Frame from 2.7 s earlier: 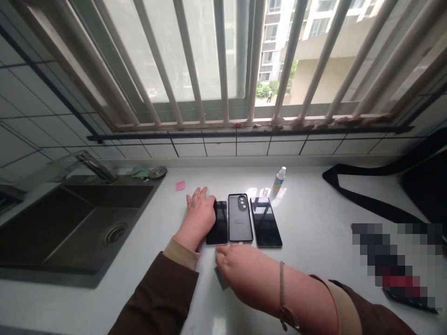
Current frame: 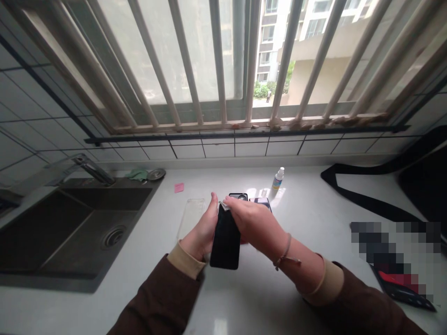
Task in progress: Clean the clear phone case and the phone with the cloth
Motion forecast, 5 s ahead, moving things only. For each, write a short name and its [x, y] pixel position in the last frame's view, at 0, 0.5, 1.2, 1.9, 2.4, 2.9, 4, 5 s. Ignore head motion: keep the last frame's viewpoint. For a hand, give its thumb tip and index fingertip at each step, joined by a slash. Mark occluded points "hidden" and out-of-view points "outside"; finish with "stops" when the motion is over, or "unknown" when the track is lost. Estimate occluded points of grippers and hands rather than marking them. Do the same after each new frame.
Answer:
lilac smartphone: [226, 236] [224, 231] [218, 214] [229, 213] [235, 220] [227, 212] [224, 209] [219, 205]
small grey cleaning cloth: [226, 206] [219, 220] [211, 231] [248, 189] [227, 207] [213, 247] [220, 230] [222, 234]
left hand: [217, 194]/[246, 212] [205, 190]/[230, 200] [204, 192]/[224, 195] [223, 196]/[242, 204] [229, 200]/[243, 205] [221, 195]/[241, 203] [219, 194]/[235, 200] [210, 192]/[226, 194]
right hand: [236, 209]/[226, 200] [227, 227]/[212, 221] [214, 244]/[203, 233] [251, 191]/[245, 188] [234, 218]/[222, 213] [224, 244]/[214, 246] [231, 226]/[222, 229] [229, 227]/[218, 226]

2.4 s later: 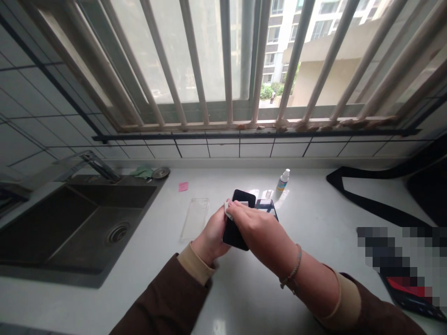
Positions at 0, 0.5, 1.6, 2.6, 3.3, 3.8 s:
lilac smartphone: [239, 221] [231, 213] [228, 209] [222, 205] [238, 226] [243, 237]
small grey cleaning cloth: [232, 207] [218, 246] [225, 230] [227, 234] [250, 188] [258, 187]
left hand: [233, 200]/[247, 205] [225, 195]/[245, 204] [223, 194]/[240, 200] [215, 192]/[231, 194] [234, 201]/[257, 225] [240, 208]/[263, 240]
right hand: [239, 218]/[226, 214] [229, 244]/[218, 246] [236, 227]/[227, 229] [235, 227]/[223, 226] [254, 189]/[243, 191] [260, 181]/[254, 187]

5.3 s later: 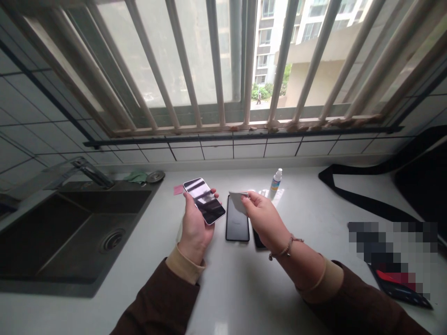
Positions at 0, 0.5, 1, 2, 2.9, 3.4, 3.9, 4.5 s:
lilac smartphone: [204, 200] [200, 201] [200, 200] [221, 209] [235, 227] [229, 215] [211, 207] [208, 207]
small grey cleaning cloth: [239, 201] [229, 218] [237, 198] [252, 183] [224, 212] [221, 221] [228, 220] [236, 202]
left hand: [185, 191]/[206, 187] [182, 209]/[205, 191] [180, 193]/[202, 186] [207, 193]/[233, 195] [218, 197]/[247, 209] [224, 199]/[237, 201] [193, 195]/[213, 194] [190, 194]/[212, 191]
right hand: [238, 198]/[231, 198] [225, 209]/[223, 213] [239, 197]/[230, 195] [257, 188]/[246, 185] [236, 221]/[223, 221] [232, 228]/[221, 232] [234, 233]/[225, 242] [241, 211]/[228, 215]

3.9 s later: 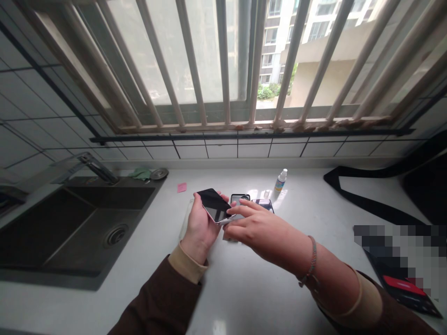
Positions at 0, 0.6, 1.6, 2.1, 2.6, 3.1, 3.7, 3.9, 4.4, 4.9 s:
lilac smartphone: [214, 206] [212, 205] [212, 210] [213, 207] [214, 197] [217, 203] [239, 224] [235, 218] [239, 226] [232, 217]
small grey cleaning cloth: [233, 219] [241, 201] [235, 213] [230, 223] [232, 218] [244, 203] [235, 193] [236, 197] [233, 199] [225, 200]
left hand: [197, 192]/[218, 193] [194, 192]/[217, 189] [201, 187]/[217, 194] [211, 191]/[214, 199] [199, 188]/[211, 179] [204, 190]/[221, 184] [232, 197]/[246, 192] [226, 194]/[245, 191] [230, 196]/[247, 191] [220, 193]/[239, 190]
right hand: [238, 233]/[229, 241] [245, 210]/[233, 214] [245, 211]/[232, 212] [235, 230]/[226, 231] [238, 210]/[226, 211] [250, 196]/[241, 196] [244, 204]/[232, 192] [246, 206]/[233, 194] [243, 208]/[229, 195] [239, 218]/[223, 203]

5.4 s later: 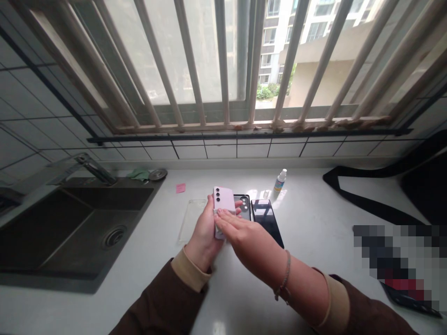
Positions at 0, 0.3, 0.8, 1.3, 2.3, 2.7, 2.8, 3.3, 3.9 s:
lilac smartphone: [225, 212] [214, 208] [235, 220] [211, 207] [194, 216] [193, 219] [196, 219] [213, 221] [213, 221]
small grey cleaning cloth: [220, 225] [212, 228] [236, 199] [220, 218] [205, 240] [204, 242] [207, 243] hidden hidden
clear phone case: [192, 221] [192, 221] [192, 221] [192, 221] [192, 222] [192, 222] [195, 222] [213, 223] [213, 223]
left hand: [213, 196]/[234, 197] [198, 194]/[221, 193] [225, 195]/[244, 193] [195, 194]/[216, 191] [202, 205]/[193, 205] [205, 208]/[196, 206] [209, 208]/[198, 205] [222, 211]/[210, 208] [223, 209]/[210, 206]
right hand: [229, 230]/[213, 218] [224, 243]/[207, 232] [246, 210]/[231, 195] [236, 229]/[218, 216] [217, 251]/[203, 242] [217, 252]/[203, 242] [219, 251]/[206, 246] [237, 252]/[236, 256] [239, 253]/[240, 257]

